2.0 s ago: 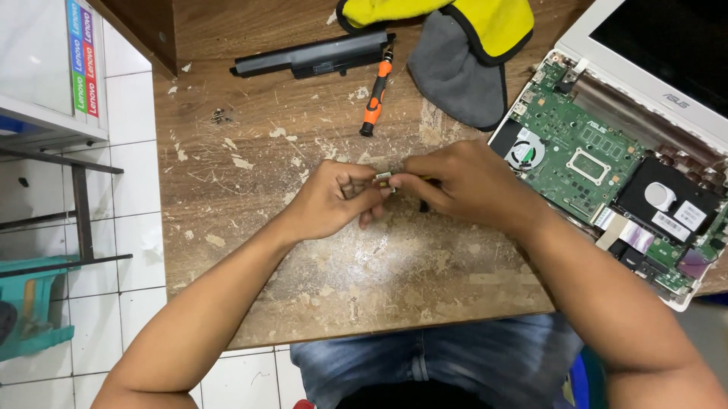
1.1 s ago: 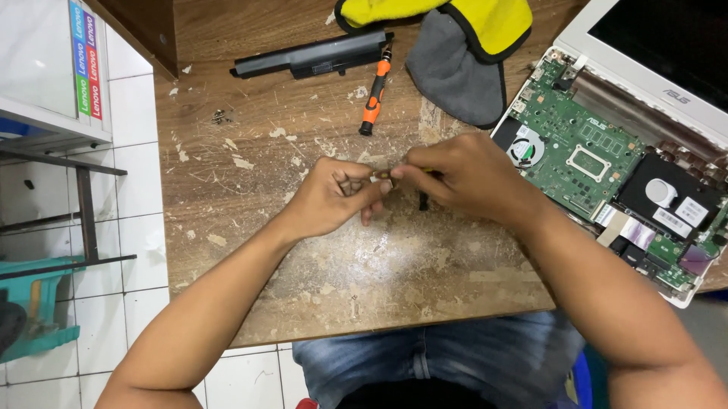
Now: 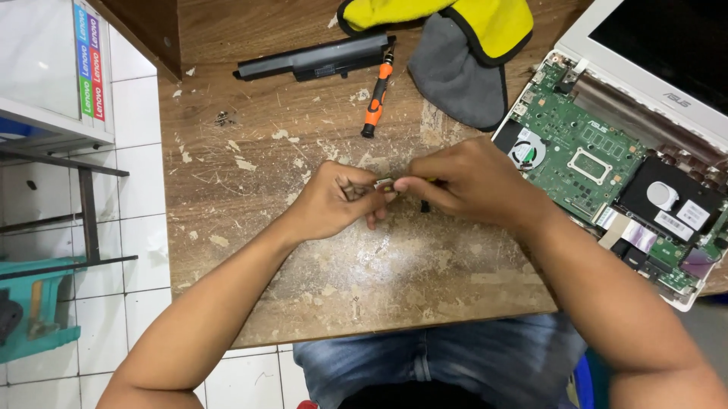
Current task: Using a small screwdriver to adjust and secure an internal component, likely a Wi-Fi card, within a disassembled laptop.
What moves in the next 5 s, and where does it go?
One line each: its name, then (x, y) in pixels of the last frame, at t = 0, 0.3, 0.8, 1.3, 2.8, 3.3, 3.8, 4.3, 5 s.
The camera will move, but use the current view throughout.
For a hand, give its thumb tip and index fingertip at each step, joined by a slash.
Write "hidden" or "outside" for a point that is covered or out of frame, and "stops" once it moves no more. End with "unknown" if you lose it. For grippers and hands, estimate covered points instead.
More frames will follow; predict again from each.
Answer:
small yellow-handled brush tool: (427, 182) (435, 168) (432, 178) (425, 183) (419, 175) (422, 162) (424, 158) (419, 181) (422, 155)
left hand: (389, 199)/(396, 203) (388, 197)/(397, 198) (388, 195)/(397, 196) (390, 195)/(399, 190) (390, 188)/(387, 184) (389, 191)/(389, 185) (393, 196)/(388, 190) (392, 197)/(386, 193) (397, 196)/(386, 197)
right hand: (395, 180)/(416, 195) (400, 171)/(435, 188) (395, 179)/(421, 196) (390, 180)/(410, 200) (389, 171)/(412, 194) (395, 152)/(423, 174) (398, 156)/(420, 171) (383, 184)/(401, 191) (401, 154)/(419, 163)

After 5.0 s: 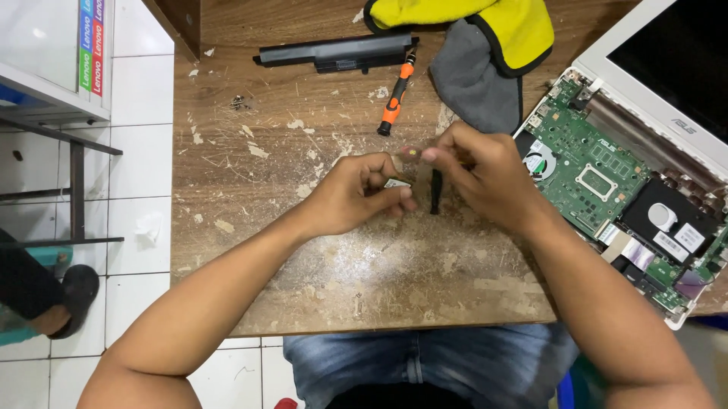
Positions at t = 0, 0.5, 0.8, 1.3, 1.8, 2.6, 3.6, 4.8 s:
small yellow-handled brush tool: (441, 157) (431, 164) (433, 171) (432, 171) (429, 172) (413, 185) (433, 167) (430, 166)
left hand: (413, 195)/(401, 195) (409, 194)/(395, 196) (408, 190)/(393, 194) (405, 189)/(394, 191) (405, 185)/(399, 185) (409, 195)/(401, 194) (403, 186)/(400, 186) (402, 181)/(395, 181)
right hand: (421, 153)/(437, 164) (414, 166)/(409, 164) (414, 172)/(409, 175) (415, 171)/(412, 178) (416, 173)/(409, 180) (416, 183)/(401, 187) (423, 169)/(413, 172) (421, 164)/(411, 171)

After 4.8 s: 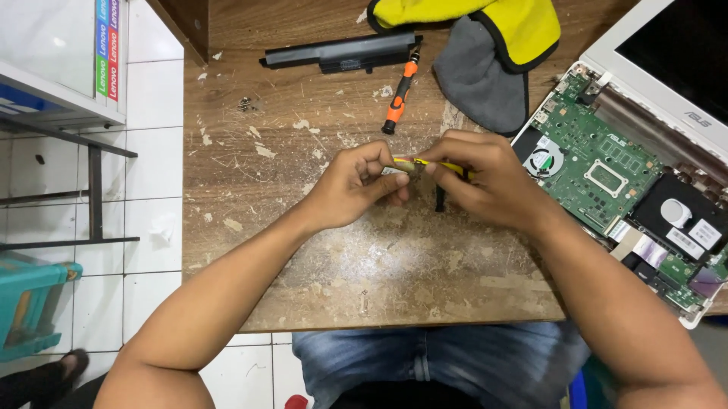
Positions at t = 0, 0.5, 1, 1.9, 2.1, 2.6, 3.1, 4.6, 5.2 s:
small yellow-handled brush tool: (433, 164) (431, 163) (422, 174) (430, 168) (431, 167) (427, 172) (433, 170) stops

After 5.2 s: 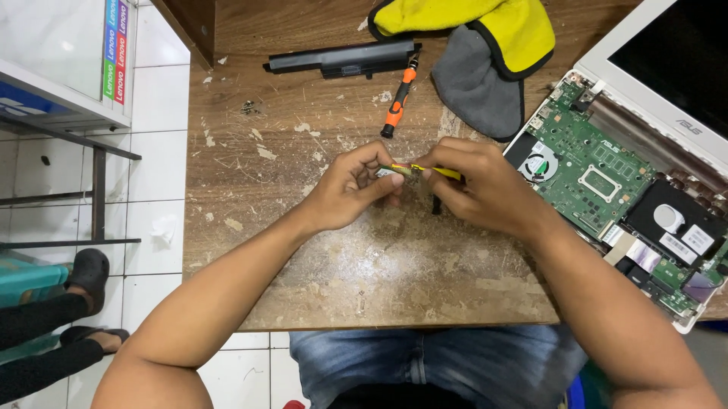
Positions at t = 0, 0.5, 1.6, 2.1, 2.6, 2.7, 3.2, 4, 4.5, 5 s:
small yellow-handled brush tool: (431, 169) (428, 167) (426, 168) (416, 174) (427, 169) (425, 170) (431, 162) (428, 170) stops
right hand: (423, 170)/(417, 179) (419, 168)/(412, 171) (416, 170)/(405, 174) (411, 173)/(400, 180) (416, 170)/(409, 173) (416, 171)/(406, 176) (420, 163)/(413, 165) (418, 171)/(407, 177) (421, 164)/(414, 167) (416, 172)/(407, 178)

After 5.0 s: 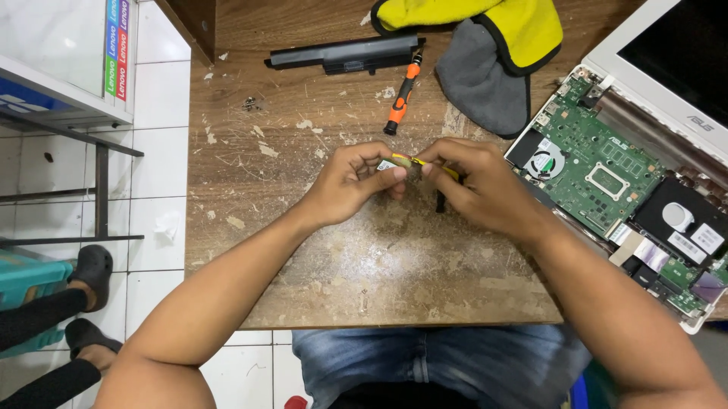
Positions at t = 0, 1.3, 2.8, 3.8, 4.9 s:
small Wi-Fi card with white label: (388, 166) (391, 163) (389, 165) (392, 169) (393, 181)
left hand: (403, 172)/(406, 173) (404, 170)/(412, 170) (406, 171)/(413, 168) (408, 181)/(416, 180) (412, 191)/(416, 193)
right hand: (420, 169)/(411, 176) (425, 157)/(418, 162) (428, 168)/(418, 172) (420, 165)/(415, 168) (417, 174)/(404, 181)

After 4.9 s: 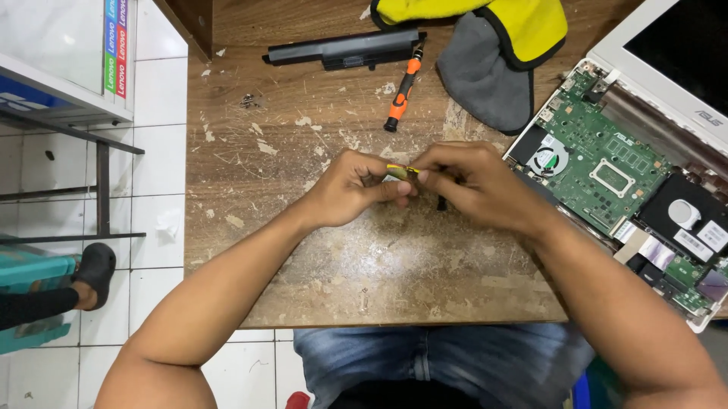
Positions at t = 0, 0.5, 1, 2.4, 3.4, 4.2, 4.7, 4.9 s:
small Wi-Fi card with white label: (392, 178) (392, 174) (391, 174) (389, 172) (388, 167) stops
small yellow-handled brush tool: (421, 172) (414, 169) (416, 169) (419, 169) (423, 160) (431, 164) (440, 154) (437, 152)
left hand: (411, 188)/(416, 191) (409, 185)/(416, 189) (408, 185)/(413, 192) (407, 181)/(413, 189) (408, 172)/(412, 181) (408, 169)/(412, 181) (406, 166)/(414, 171) (407, 167)/(415, 166)
right hand: (417, 171)/(403, 178) (418, 165)/(408, 169) (413, 174)/(404, 175) (416, 171)/(406, 181) (425, 165)/(423, 173) (423, 161)/(416, 169) (428, 155)/(424, 158) (426, 150)/(421, 151)

